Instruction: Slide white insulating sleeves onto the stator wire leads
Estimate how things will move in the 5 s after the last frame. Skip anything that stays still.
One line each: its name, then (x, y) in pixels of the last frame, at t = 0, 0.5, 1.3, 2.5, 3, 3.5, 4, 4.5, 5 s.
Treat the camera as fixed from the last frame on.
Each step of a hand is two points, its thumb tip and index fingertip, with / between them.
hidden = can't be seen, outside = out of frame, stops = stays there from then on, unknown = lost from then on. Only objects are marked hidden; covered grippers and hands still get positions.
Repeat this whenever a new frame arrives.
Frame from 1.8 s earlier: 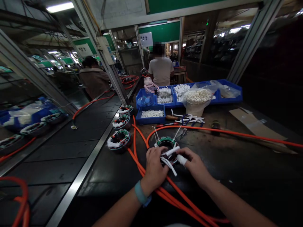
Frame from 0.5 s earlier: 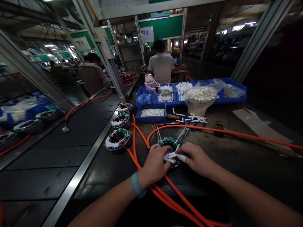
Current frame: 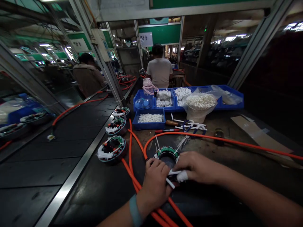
round motor stator with wire leads: (168, 165) (168, 163) (170, 165) (170, 167) (168, 165) (170, 164) (174, 168) (175, 166) (173, 167)
white insulating sleeve: hidden hidden (191, 180) (177, 182) hidden hidden hidden hidden hidden
left hand: (176, 181)/(170, 175) (175, 181)/(170, 175) (176, 181)/(172, 173) (170, 175)/(170, 158) (177, 185)/(173, 175) (178, 182)/(175, 176) (179, 190)/(180, 174) (179, 184)/(180, 179) (178, 184)/(178, 177)
right hand: (177, 164)/(173, 164) (174, 125)/(176, 124) (198, 185)/(199, 183) (188, 195)/(179, 190) (184, 172)/(176, 169) (181, 172)/(177, 173) (201, 173)/(190, 173) (190, 162)/(187, 168) (191, 168)/(182, 172)

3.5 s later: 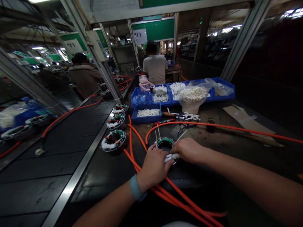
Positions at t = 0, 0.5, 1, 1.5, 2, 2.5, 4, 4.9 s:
white cable tie: hidden hidden hidden hidden hidden hidden (197, 98) (187, 186)
left hand: (172, 163)/(170, 159) (173, 169)/(174, 157) (173, 165)/(174, 161) (173, 165)/(173, 160) (173, 165)/(173, 161) (174, 167)/(172, 159) (170, 162)/(176, 156) (172, 160)/(175, 154)
right hand: (175, 156)/(172, 158) (192, 155)/(183, 156) (183, 147)/(180, 152) (183, 151)/(176, 156) (183, 158)/(176, 156) (177, 151)/(176, 153) (197, 99)/(195, 97) outside/(204, 220)

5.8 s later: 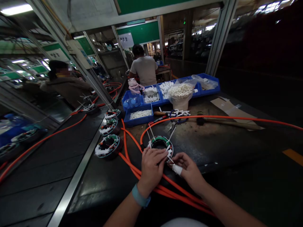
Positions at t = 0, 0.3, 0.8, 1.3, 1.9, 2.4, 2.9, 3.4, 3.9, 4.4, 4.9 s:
white cable tie: (170, 159) (170, 159) (169, 153) hidden hidden (163, 139) stops
white cable tie: hidden hidden hidden hidden hidden hidden (184, 90) (175, 161) (180, 172) (180, 171) (183, 168)
left hand: (165, 157)/(170, 153) (164, 158)/(171, 154) (164, 158)/(171, 153) (164, 157)/(166, 156) (170, 161)/(164, 159) (164, 159)/(160, 160) (168, 158)/(164, 160) (165, 162)/(166, 147) stops
right hand: (170, 169)/(175, 161) (172, 170)/(177, 164) (169, 160)/(171, 161) (164, 144)/(165, 145) (163, 148)/(165, 150) (170, 124)/(169, 124) (184, 91)/(183, 91) (203, 194)/(193, 187) (210, 208)/(199, 199) (209, 208)/(196, 198) (212, 205)/(203, 196)

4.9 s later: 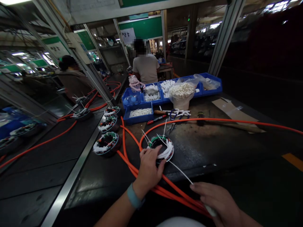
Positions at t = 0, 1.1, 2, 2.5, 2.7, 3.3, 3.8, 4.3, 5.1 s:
white cable tie: (181, 172) (169, 152) (165, 146) (163, 143) stops
white cable tie: hidden hidden hidden hidden hidden (178, 117) (179, 178) (175, 180) (165, 163)
left hand: (163, 160)/(163, 147) (164, 159)/(168, 154) (170, 164)/(163, 161) (161, 157)/(157, 160) (163, 157)/(161, 161) (164, 159)/(166, 155) (162, 160)/(166, 148) (161, 160)/(166, 148) (161, 159)/(166, 152)
right hand: (209, 208)/(200, 199) (169, 157)/(170, 157) (163, 148)/(164, 150) (164, 140)/(168, 144) (182, 102)/(180, 101) (188, 119)/(183, 115) (206, 218)/(197, 209) (200, 223)/(189, 216) (170, 175)/(166, 172)

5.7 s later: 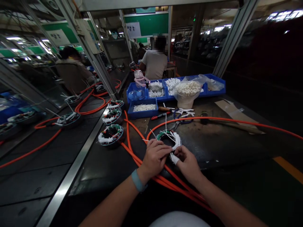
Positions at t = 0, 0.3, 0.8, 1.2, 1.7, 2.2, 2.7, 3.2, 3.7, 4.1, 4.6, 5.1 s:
white cable tie: (171, 152) (172, 153) (170, 156) (169, 151) (164, 146) (160, 142) stops
blue-handled scissors: (178, 119) (178, 119) (178, 119) (178, 119) (178, 119) (178, 119) (178, 119) (178, 119) (178, 119) (178, 119) (179, 112) (184, 123)
left hand: (168, 153)/(174, 151) (167, 153)/(175, 151) (169, 155)/(171, 150) (169, 156)/(168, 155) (168, 157)/(166, 157) (168, 166)/(162, 155) (167, 162)/(163, 153) (167, 155)/(164, 148) (165, 153)/(164, 147) (168, 153)/(164, 147) (169, 156)/(163, 151) (168, 154)/(164, 152)
right hand: (173, 159)/(176, 157) (173, 160)/(175, 158) (171, 161)/(174, 165) (172, 150)/(169, 145) (173, 148)/(171, 152) (164, 144)/(163, 149) (185, 130)/(179, 128) (193, 124)/(189, 122) (200, 122)/(195, 118) (192, 116)/(185, 116) (183, 112)/(175, 113) unknown

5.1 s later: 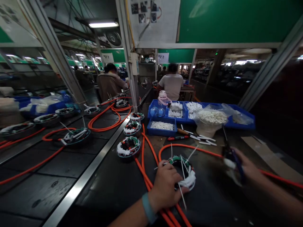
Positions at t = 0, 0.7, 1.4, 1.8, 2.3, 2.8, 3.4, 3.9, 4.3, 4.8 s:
blue-handled scissors: (205, 154) (216, 188) (206, 176) (207, 175) (192, 169) (193, 171) (194, 171) (192, 173) (196, 177) (202, 183)
bunch of cut cable tie tails: hidden hidden hidden (176, 145) (173, 150) (169, 156) (167, 158) (169, 156) (174, 172) (174, 169)
left hand: (188, 188)/(183, 184) (191, 166)/(183, 167) (189, 153)/(190, 142) (176, 143)/(176, 142) (174, 153)/(176, 154) (170, 159)/(175, 155) (169, 161)/(172, 160) (173, 156)/(173, 158) (180, 175)/(182, 169) (184, 167)/(180, 170)

